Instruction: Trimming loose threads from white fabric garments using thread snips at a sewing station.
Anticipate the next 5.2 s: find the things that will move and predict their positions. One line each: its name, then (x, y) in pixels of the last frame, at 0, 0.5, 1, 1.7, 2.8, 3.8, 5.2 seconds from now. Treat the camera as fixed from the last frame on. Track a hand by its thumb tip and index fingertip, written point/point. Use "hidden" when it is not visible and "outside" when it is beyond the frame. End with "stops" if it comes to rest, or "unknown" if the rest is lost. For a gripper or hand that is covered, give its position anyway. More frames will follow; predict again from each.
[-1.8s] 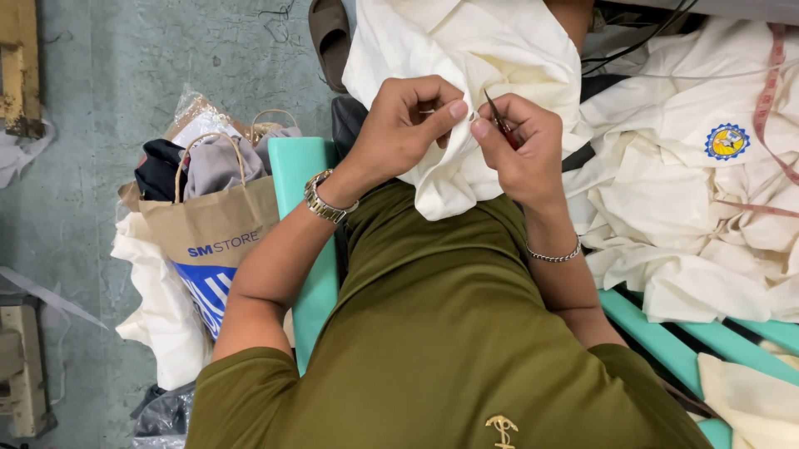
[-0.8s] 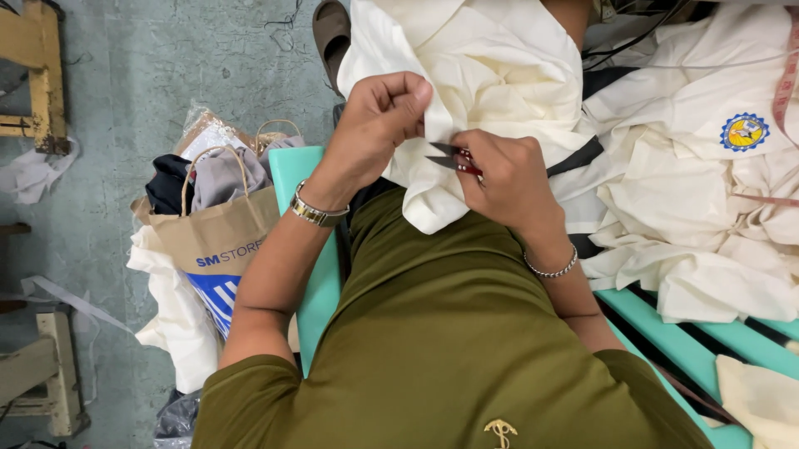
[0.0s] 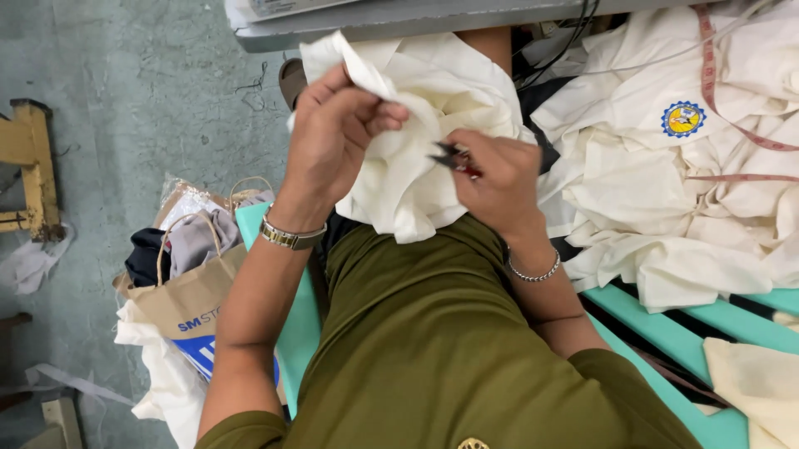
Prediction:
white fabric garment: (418, 131) (427, 130) (413, 133) (393, 126) (386, 117) stops
red-handled thread snips: (456, 160) (555, 174) (500, 165) (421, 152) (391, 152) (392, 151) (384, 138)
left hand: (373, 101)/(387, 78) (391, 110)/(390, 116) (348, 78)/(342, 83) (369, 112)/(362, 124) (358, 119)/(355, 137) (352, 124)/(356, 125) (364, 125)/(361, 124)
right hand: (455, 146)/(448, 145) (533, 173)/(495, 213) (684, 336)/(530, 385) (445, 109)/(401, 172) (390, 129)/(357, 157) (389, 126)/(362, 159) (384, 131)/(382, 167)

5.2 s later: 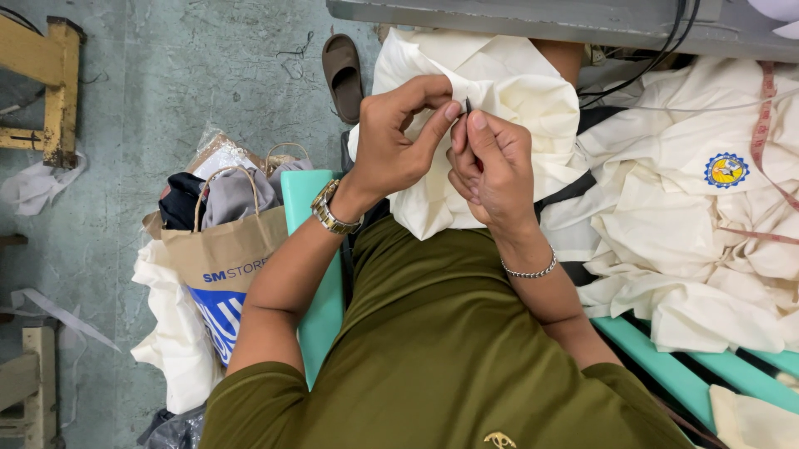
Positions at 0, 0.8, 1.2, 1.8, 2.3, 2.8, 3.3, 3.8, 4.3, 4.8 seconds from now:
white fabric garment: (481, 97) (486, 96) (484, 96) (482, 98) (481, 99) (480, 94) (487, 96) (481, 97) (479, 97) (470, 125)
red-handled thread snips: (471, 122) (474, 129) (473, 129) (475, 136) (477, 137) (468, 118) (474, 131) (476, 134) (470, 118) (496, 121)
right hand: (475, 114)/(458, 152) (479, 110)/(453, 146) (476, 109)/(454, 145) (482, 109)/(446, 135) (483, 109)/(449, 142) (482, 106)/(452, 145) (483, 106)/(448, 139) (486, 106)/(447, 140) (482, 105)/(453, 146) (502, 109)/(479, 135)

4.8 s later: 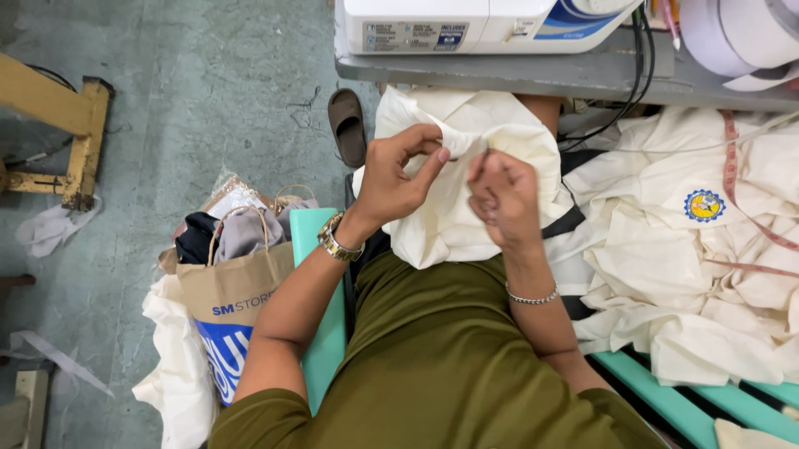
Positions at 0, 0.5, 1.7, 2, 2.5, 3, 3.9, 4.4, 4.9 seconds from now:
white fabric garment: (462, 168) (479, 175) (493, 176) (506, 205) (504, 203) (574, 166) (502, 164) (501, 176) (524, 177)
red-handled thread snips: (484, 165) hidden (637, 183) (575, 187) (598, 153) outside hidden hidden (465, 191)
left hand: (441, 150)/(447, 142) (446, 157)/(443, 152) (434, 141)/(431, 144) (531, 170)/(524, 174) (498, 192)/(491, 208) (536, 205)/(533, 205) (446, 143)/(447, 142) (454, 140)/(457, 136) (448, 131)/(453, 123)
right hand: (490, 155)/(470, 177) (564, 130)/(566, 139) (643, 169)/(623, 176) (513, 192)/(561, 127) (574, 133)/(557, 130) outside/(793, 38) (430, 215)/(428, 209) (448, 206)/(445, 204) (484, 165)/(432, 195)

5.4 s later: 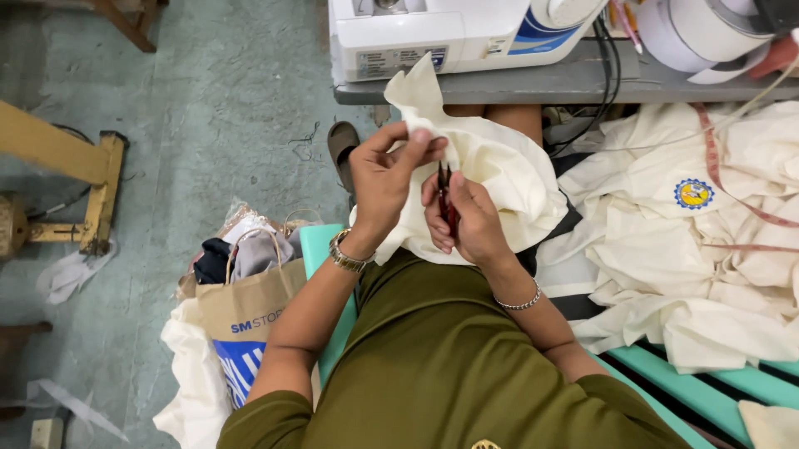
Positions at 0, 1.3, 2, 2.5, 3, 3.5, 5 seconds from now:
red-handled thread snips: (447, 197) (463, 184) stops
left hand: (425, 132)/(426, 125) (445, 155)/(447, 144) (447, 154)/(449, 147) (446, 155)/(450, 152) (443, 162)/(453, 151) (449, 159)/(455, 153) (449, 159)/(457, 156)
right hand: (459, 169)/(421, 199) (474, 164)/(437, 185) (468, 166)/(432, 187) (467, 165)/(433, 186) (468, 165)/(436, 188) stops

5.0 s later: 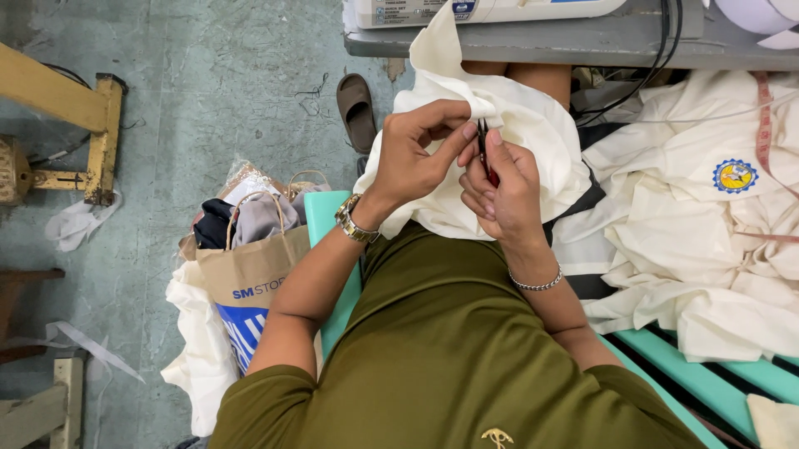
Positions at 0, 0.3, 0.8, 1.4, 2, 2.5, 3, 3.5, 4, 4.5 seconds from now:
right hand: (496, 129)/(459, 160) (498, 135)/(459, 165) (496, 137)/(459, 167) (493, 135)/(466, 172) (500, 133)/(461, 163) (492, 135)/(473, 170) (493, 131)/(467, 170) (497, 128)/(460, 162) (499, 133)/(470, 170) (491, 132)/(477, 171)

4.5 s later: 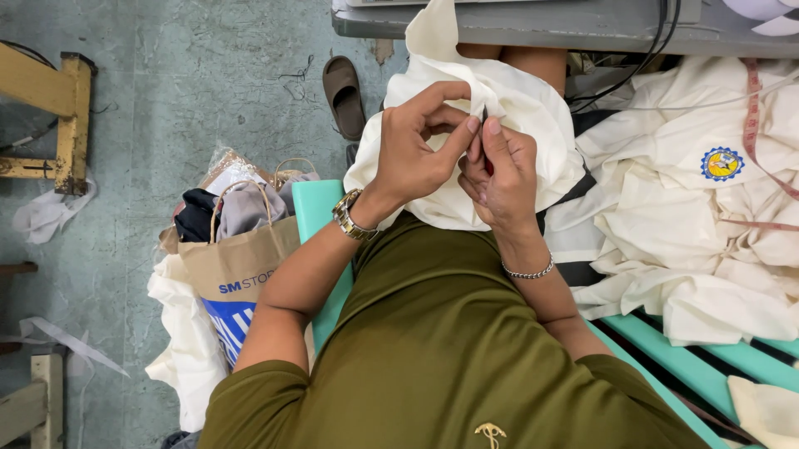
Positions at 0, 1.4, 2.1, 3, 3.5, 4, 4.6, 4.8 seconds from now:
white fabric garment: (497, 112) (475, 130) (470, 127) (486, 118) stops
red-handled thread snips: (484, 130) hidden (482, 146) stops
left hand: (473, 121)/(472, 99) (463, 117)/(469, 113) (446, 84)/(432, 106) (462, 114)/(456, 132) (460, 117)/(466, 123) stops
right hand: (493, 120)/(476, 161) (520, 113)/(487, 136) (460, 140)/(472, 163) (489, 127)/(451, 150) (487, 130)/(448, 147) (486, 129)/(449, 147) (489, 130)/(453, 150) (491, 129)/(455, 151)

